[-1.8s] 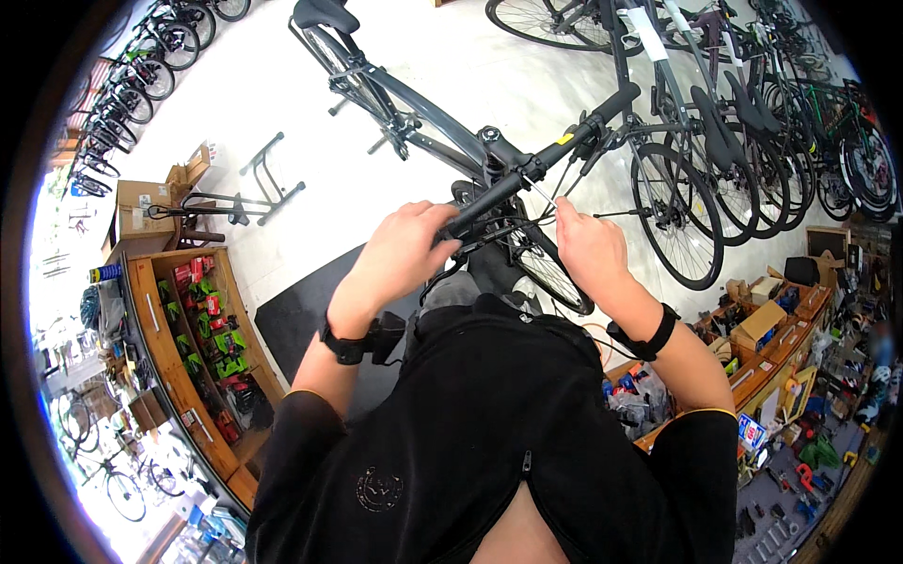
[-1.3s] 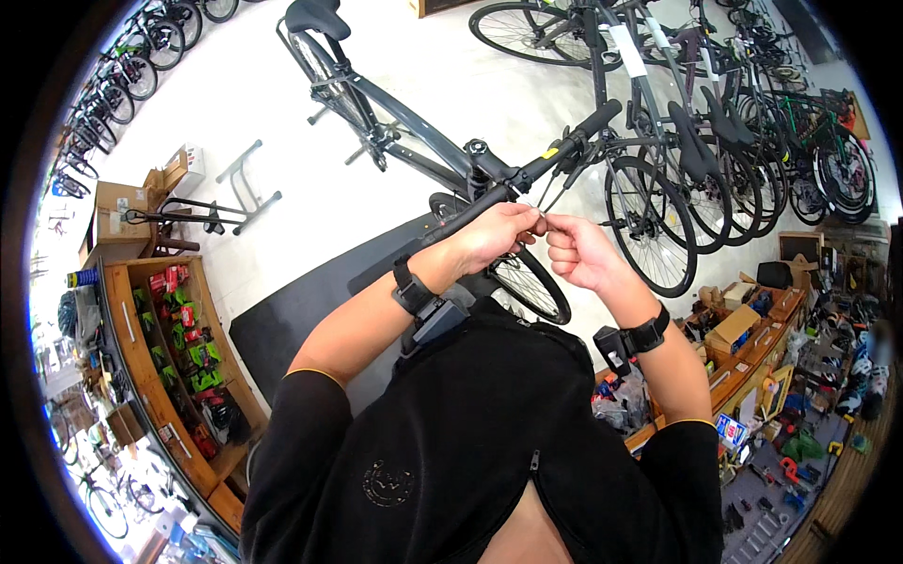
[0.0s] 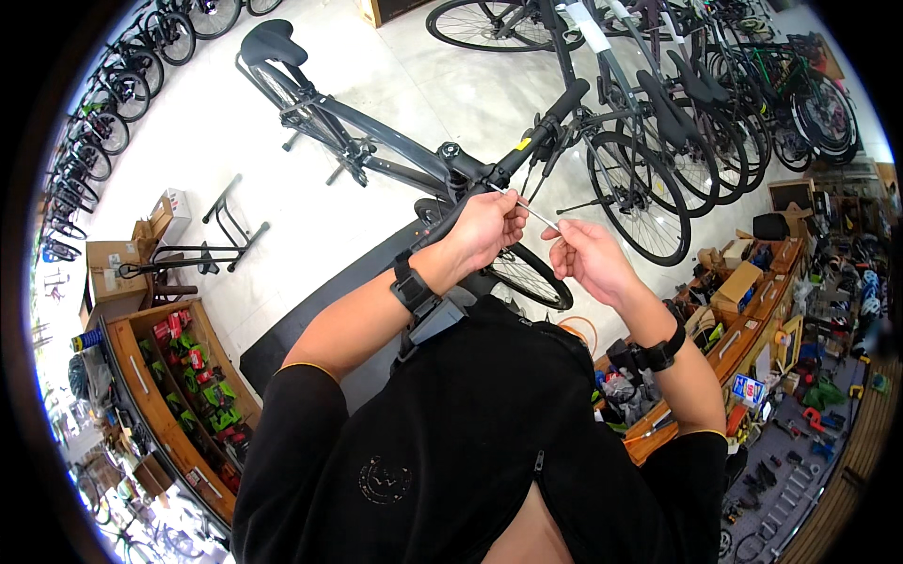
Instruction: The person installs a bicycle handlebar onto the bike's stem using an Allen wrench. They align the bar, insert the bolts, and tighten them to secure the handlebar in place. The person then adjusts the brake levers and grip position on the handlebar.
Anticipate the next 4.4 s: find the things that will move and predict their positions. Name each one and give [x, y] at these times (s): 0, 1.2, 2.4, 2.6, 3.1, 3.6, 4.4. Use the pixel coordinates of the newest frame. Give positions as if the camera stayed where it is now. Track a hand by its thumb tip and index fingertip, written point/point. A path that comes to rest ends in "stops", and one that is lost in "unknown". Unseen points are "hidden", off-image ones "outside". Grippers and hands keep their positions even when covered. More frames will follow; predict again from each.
silver Allen wrench: [533, 213] [529, 212] [524, 203] [532, 194] [527, 191] [531, 195] [543, 200]
right hand: [561, 223]/[549, 237] [551, 251]/[553, 224] [536, 217]/[545, 216] [552, 208]/[561, 213] [551, 215]/[554, 216] [552, 205]/[554, 218] [574, 203]/[565, 210]

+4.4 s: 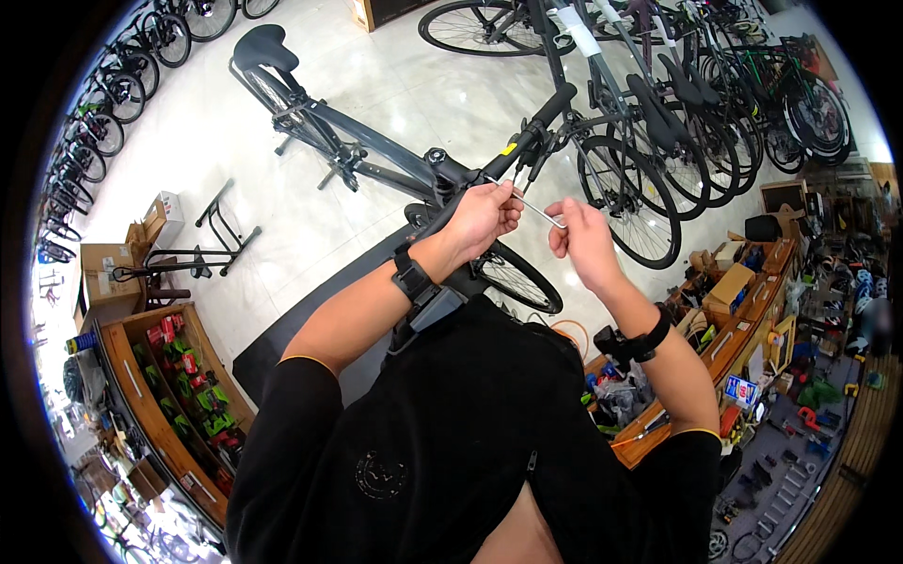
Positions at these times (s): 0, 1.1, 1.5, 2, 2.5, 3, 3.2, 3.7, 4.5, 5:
silver Allen wrench: [529, 204] [528, 207] [516, 229] [516, 229] [510, 228] [512, 228] [515, 227] [541, 214] [471, 245] [391, 283]
left hand: [509, 182]/[519, 198] [514, 189]/[521, 202] [507, 218]/[520, 227] [505, 218]/[517, 226] [503, 214]/[512, 223] [505, 216]/[514, 226] [510, 220]/[518, 230] [394, 248]/[372, 234] [371, 311]/[385, 280] [259, 253]/[269, 238]
right hand: [559, 207]/[551, 215] [554, 231]/[551, 245] [548, 256]/[551, 257] [552, 257]/[550, 253] [537, 252]/[540, 255] [538, 254]/[544, 259] [545, 238]/[536, 256] [569, 228]/[562, 248] [614, 191]/[601, 201] [418, 248]/[435, 223]

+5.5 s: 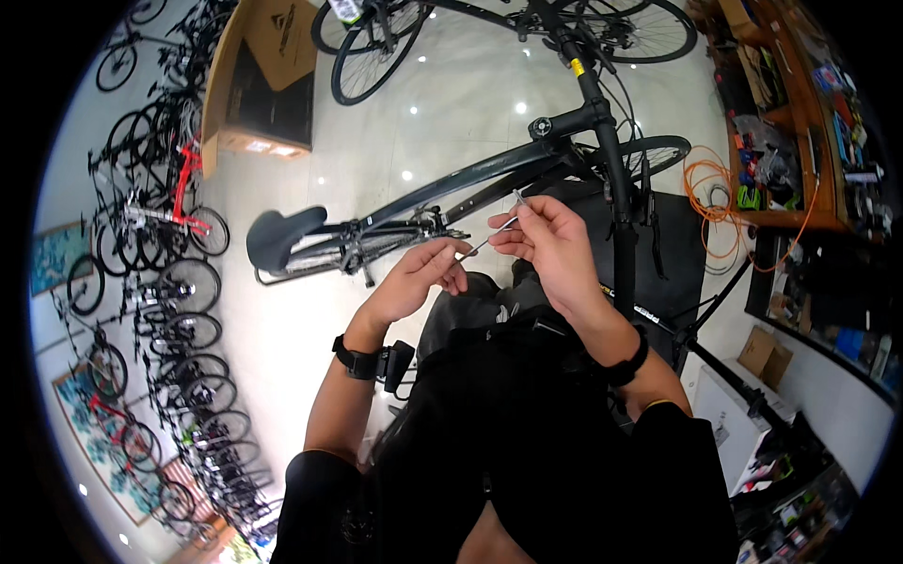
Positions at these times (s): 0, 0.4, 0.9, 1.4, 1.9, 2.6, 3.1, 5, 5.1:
silver Allen wrench: [491, 237] [503, 169] [491, 165] [515, 168] [513, 172] [523, 172] [527, 168] [526, 175] [527, 176]
left hand: [455, 252]/[472, 252] [462, 200]/[476, 185] [438, 148]/[456, 160] [482, 169]/[483, 166] [486, 179]/[483, 185] [498, 181]/[495, 186] [501, 174]/[496, 180] [493, 192]/[496, 191] [493, 193]/[497, 192]
right hand: [526, 204]/[512, 211] [554, 157]/[543, 159] [556, 159]/[546, 161] [553, 157]/[544, 160] [551, 156]/[543, 163] [553, 157]/[548, 163] [552, 154]/[548, 161] [535, 167]/[551, 165] [537, 168]/[551, 165]

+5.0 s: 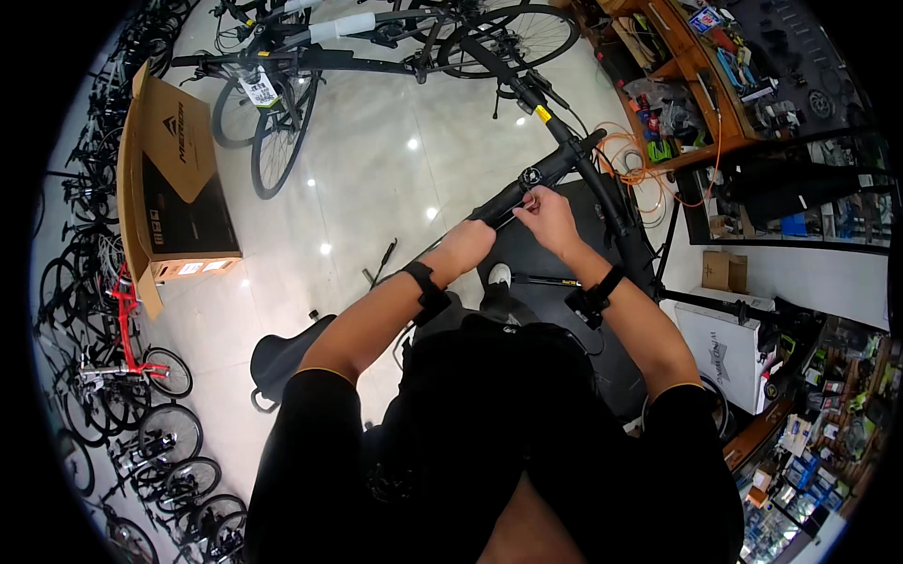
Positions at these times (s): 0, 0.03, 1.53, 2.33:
silver Allen wrench: [508, 220] [509, 220] [528, 205] hidden
left hand: [481, 245]/[481, 242] [480, 245]/[482, 243] [523, 224]/[525, 230] [540, 212]/[537, 177]
right hand: [518, 211]/[529, 204] [519, 211]/[529, 205] [539, 188]/[535, 197] [537, 178]/[535, 184]

